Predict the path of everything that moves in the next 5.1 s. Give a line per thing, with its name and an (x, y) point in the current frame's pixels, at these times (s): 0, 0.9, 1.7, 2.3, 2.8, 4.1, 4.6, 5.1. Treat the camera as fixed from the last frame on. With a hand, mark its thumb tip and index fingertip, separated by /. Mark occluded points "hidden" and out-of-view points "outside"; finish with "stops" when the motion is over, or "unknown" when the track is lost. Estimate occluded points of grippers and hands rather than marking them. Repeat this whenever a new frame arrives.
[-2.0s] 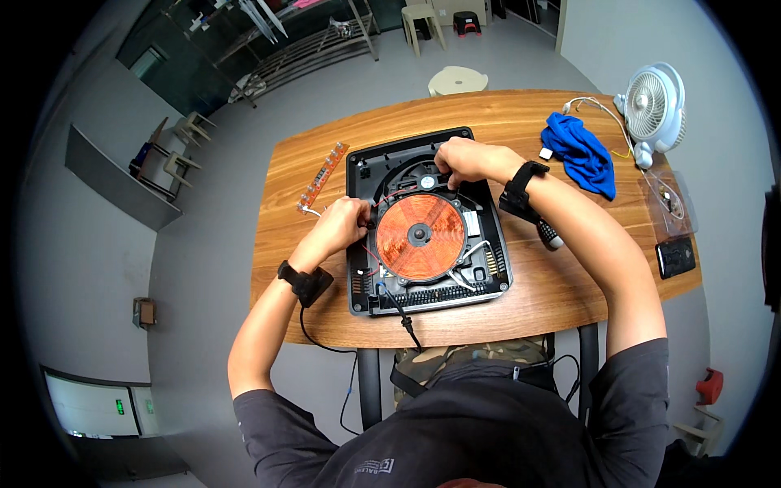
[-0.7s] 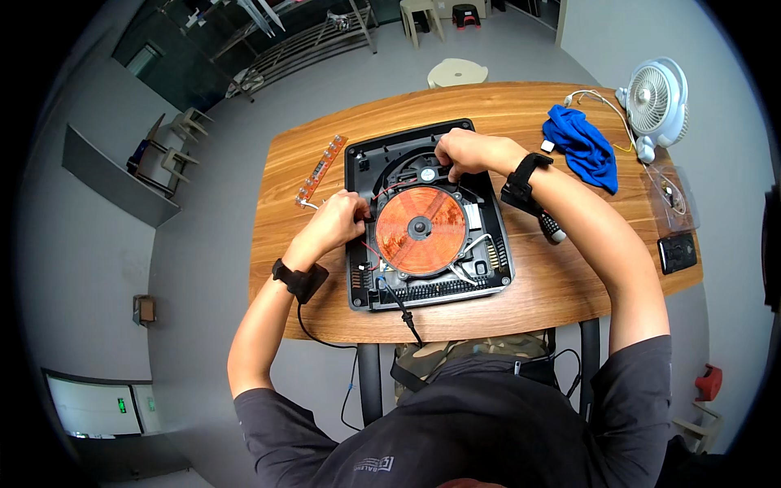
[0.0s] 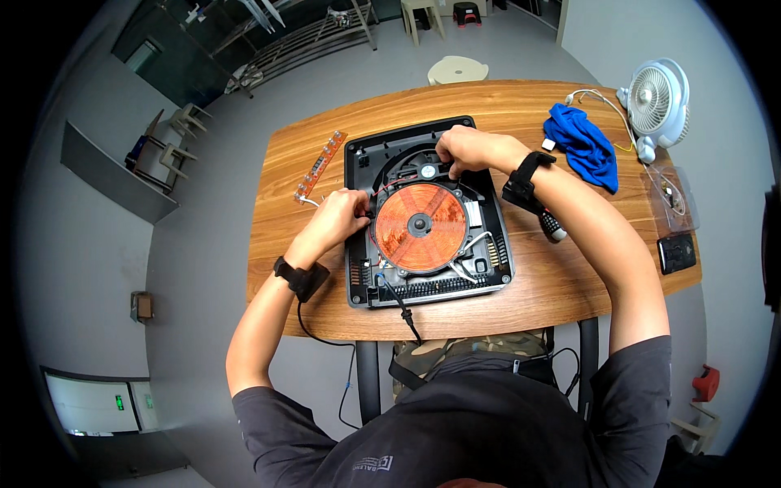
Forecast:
left hand: (365, 219)/(360, 211) (360, 209)/(364, 206) (355, 216)/(362, 209) (362, 270)/(364, 262) (369, 273)/(376, 265) (372, 247)/(368, 242) (379, 247)/(371, 235) (378, 245)/(376, 228)

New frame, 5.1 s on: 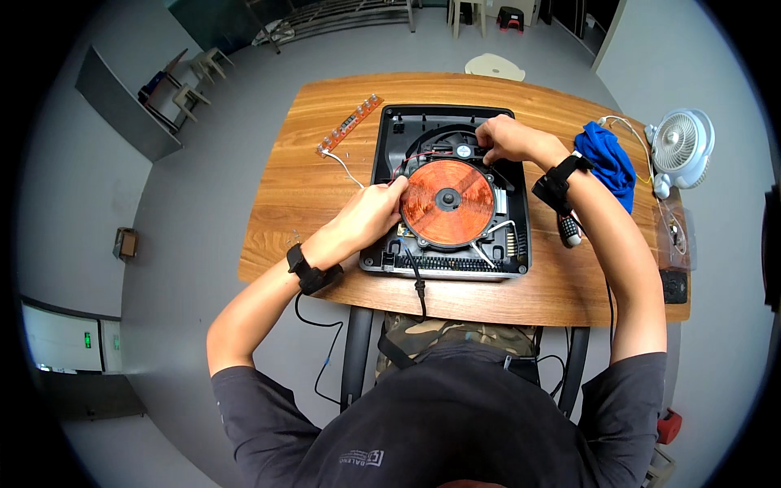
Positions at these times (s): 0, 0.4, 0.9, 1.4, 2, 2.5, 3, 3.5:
left hand: (398, 212)/(400, 195) (399, 213)/(405, 195) (397, 211)/(401, 192) (399, 211)/(399, 191) (400, 212)/(399, 188) (398, 216)/(402, 186) (387, 218)/(385, 212) (386, 235)/(389, 227)

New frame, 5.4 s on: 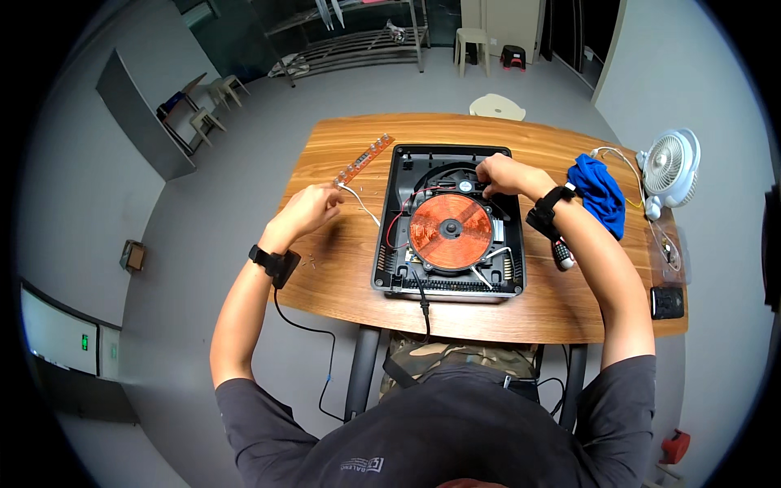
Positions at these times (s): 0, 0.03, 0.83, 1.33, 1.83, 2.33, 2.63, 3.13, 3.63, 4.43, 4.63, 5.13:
screwdriver with stars-and-stripes handle: (560, 249) (560, 249) (560, 249) (550, 229) (548, 226) (547, 226) (548, 227) (547, 224) (555, 223) (518, 197) (519, 195) (527, 196)
left hand: (338, 209)/(340, 201) (332, 211)/(333, 204) (322, 225)/(324, 218) (351, 201)/(352, 198) (354, 211)/(353, 205) (350, 209)/(349, 205) (342, 198)/(343, 195) (352, 182)/(349, 182) (401, 189)/(398, 184) (439, 181)/(438, 183) stops
right hand: (486, 197)/(485, 184) (486, 196)/(485, 184) (505, 184)/(505, 172) (546, 234)/(558, 216) (546, 233)/(553, 226) (545, 234)/(552, 226) (546, 233)/(553, 225) (545, 234)/(553, 226) (558, 235)/(566, 219) (518, 212)/(509, 189) stops

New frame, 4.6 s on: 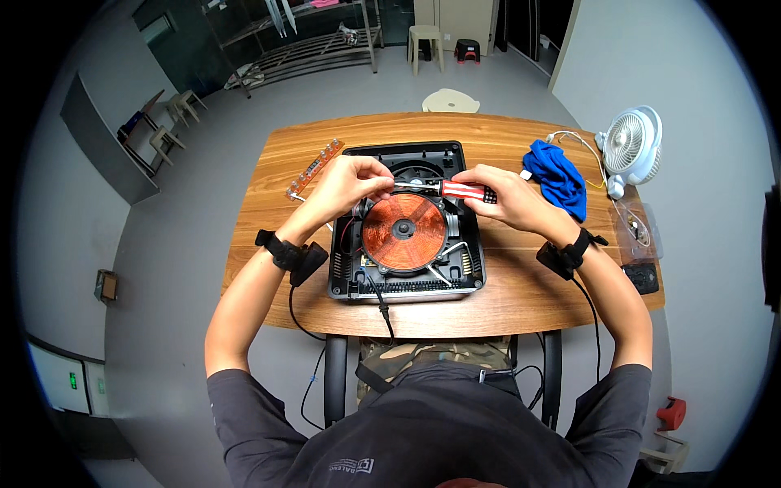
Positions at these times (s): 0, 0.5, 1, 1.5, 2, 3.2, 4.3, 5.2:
screwdriver with stars-and-stripes handle: (459, 189) (463, 190) (466, 190) (476, 174) (489, 150) (457, 149) stops
small metal screw: (393, 184) (396, 182) (401, 187) (405, 184) (447, 176) hidden hidden hidden
left hand: (389, 180)/(390, 182) (391, 178)/(392, 181) (397, 186)/(395, 188) (397, 187)/(397, 177) (390, 195)/(405, 183) (395, 197)/(407, 191) (384, 201)/(408, 191) (383, 201)/(406, 190)
right hand: (470, 204)/(459, 182) (472, 204)/(461, 180) (481, 203)/(472, 176) (491, 184)/(490, 163) (498, 154)/(498, 135) (463, 156)/(468, 136) (442, 129)/(459, 117) (453, 134)/(455, 114)

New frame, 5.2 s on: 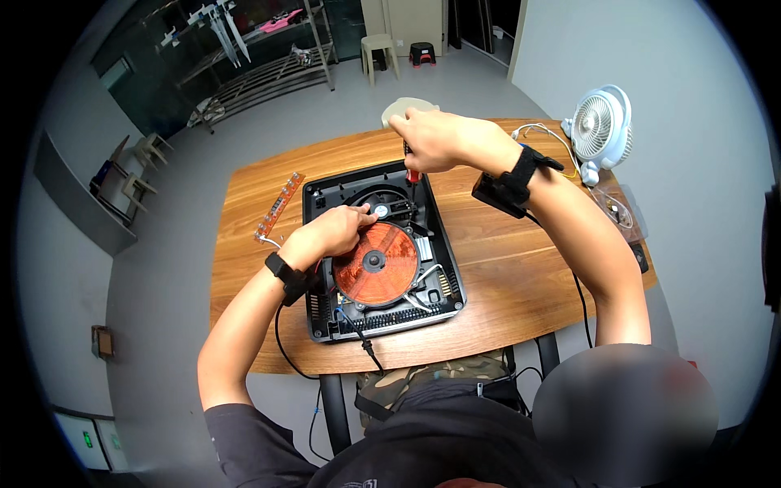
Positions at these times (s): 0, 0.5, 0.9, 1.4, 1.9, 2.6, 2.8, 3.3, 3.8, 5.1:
right hand: (410, 153)/(410, 131) (387, 158)/(404, 141) (383, 152)/(424, 150) (412, 159)/(412, 133) (408, 159)/(414, 134) (393, 162)/(413, 147) (372, 152)/(422, 149) (400, 150)/(418, 137) (401, 159)/(417, 140) (408, 160)/(411, 139)

